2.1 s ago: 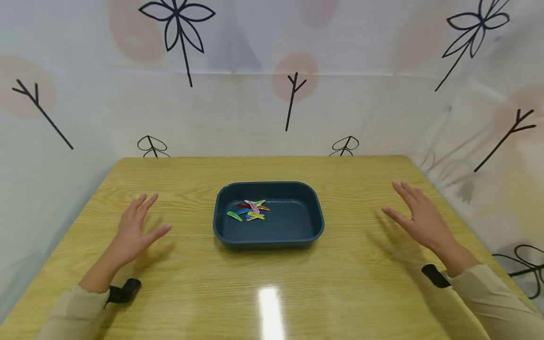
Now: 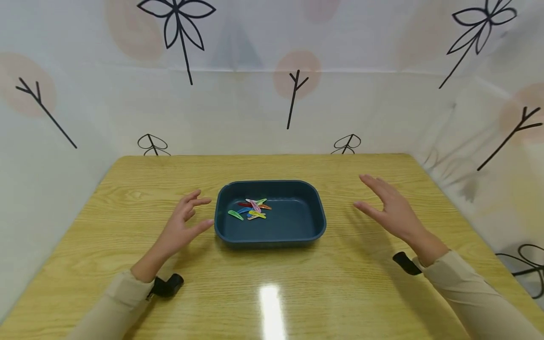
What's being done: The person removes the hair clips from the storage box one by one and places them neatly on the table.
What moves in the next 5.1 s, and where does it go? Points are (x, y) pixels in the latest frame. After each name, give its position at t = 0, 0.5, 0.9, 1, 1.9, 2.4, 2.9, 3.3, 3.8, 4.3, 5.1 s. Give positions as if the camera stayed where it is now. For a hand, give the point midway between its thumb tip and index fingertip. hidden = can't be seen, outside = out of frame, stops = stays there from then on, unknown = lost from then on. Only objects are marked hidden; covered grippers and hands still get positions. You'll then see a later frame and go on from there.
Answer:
left hand: (217, 212) (228, 218) (231, 222) stops
right hand: (366, 191) (356, 191) (346, 189) (345, 188) (329, 176) (313, 173) (299, 174) (286, 176) (274, 185) (265, 199) (263, 214)

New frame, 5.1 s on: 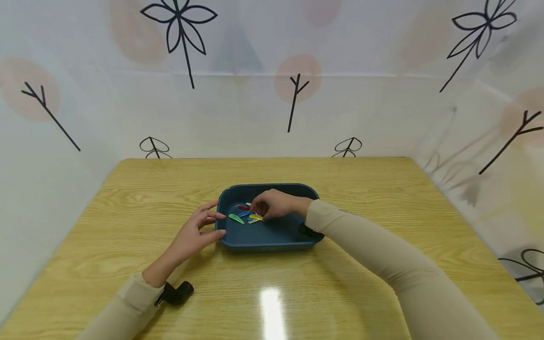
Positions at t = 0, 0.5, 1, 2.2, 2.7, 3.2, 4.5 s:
yellow hair clip: (256, 217) (255, 219) (255, 217) (256, 206) (266, 196) (283, 187) (319, 188)
right hand: (263, 217) (263, 217) (261, 215) (263, 205) (271, 196) (290, 186) (328, 187)

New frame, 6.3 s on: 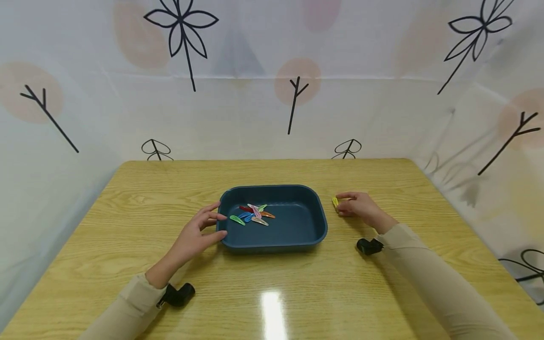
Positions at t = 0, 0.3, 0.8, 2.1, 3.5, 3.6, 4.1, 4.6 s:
right hand: (345, 202) (346, 203) (349, 197) (333, 176) (292, 187) (290, 188) (279, 195) (272, 205)

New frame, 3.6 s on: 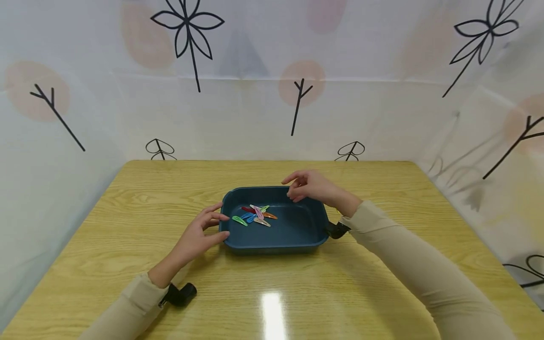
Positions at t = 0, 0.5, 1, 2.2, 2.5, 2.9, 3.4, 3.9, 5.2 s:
orange hair clip: (270, 216) (270, 216) (270, 216) (268, 216) (266, 215) (263, 205) (265, 191) (274, 180) (314, 181)
right hand: (293, 189) (282, 196) (275, 206) (274, 217) (273, 215) (270, 207) (273, 192) (281, 182) (321, 182)

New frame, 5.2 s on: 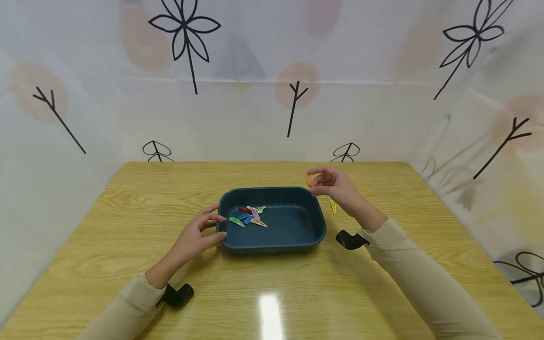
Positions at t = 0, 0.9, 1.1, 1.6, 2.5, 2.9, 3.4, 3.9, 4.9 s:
orange hair clip: (309, 181) (330, 188) (333, 191) (338, 196) (340, 204) stops
right hand: (317, 182) (339, 189) (343, 191) (348, 196) (350, 204) (348, 205) (347, 205) (350, 190) (329, 177)

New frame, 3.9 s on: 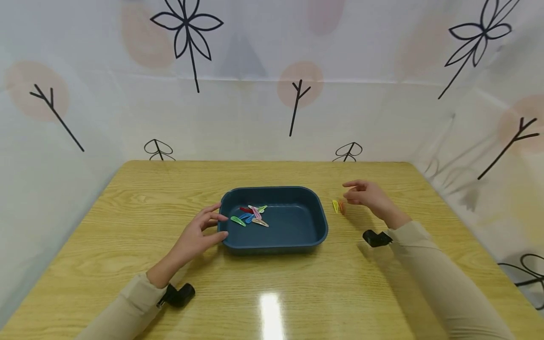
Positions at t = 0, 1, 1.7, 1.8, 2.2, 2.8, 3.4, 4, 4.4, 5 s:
right hand: (353, 190) (332, 177) (311, 177) (306, 178) (296, 181) (274, 193) (268, 214) (266, 222) (265, 221) (264, 212)

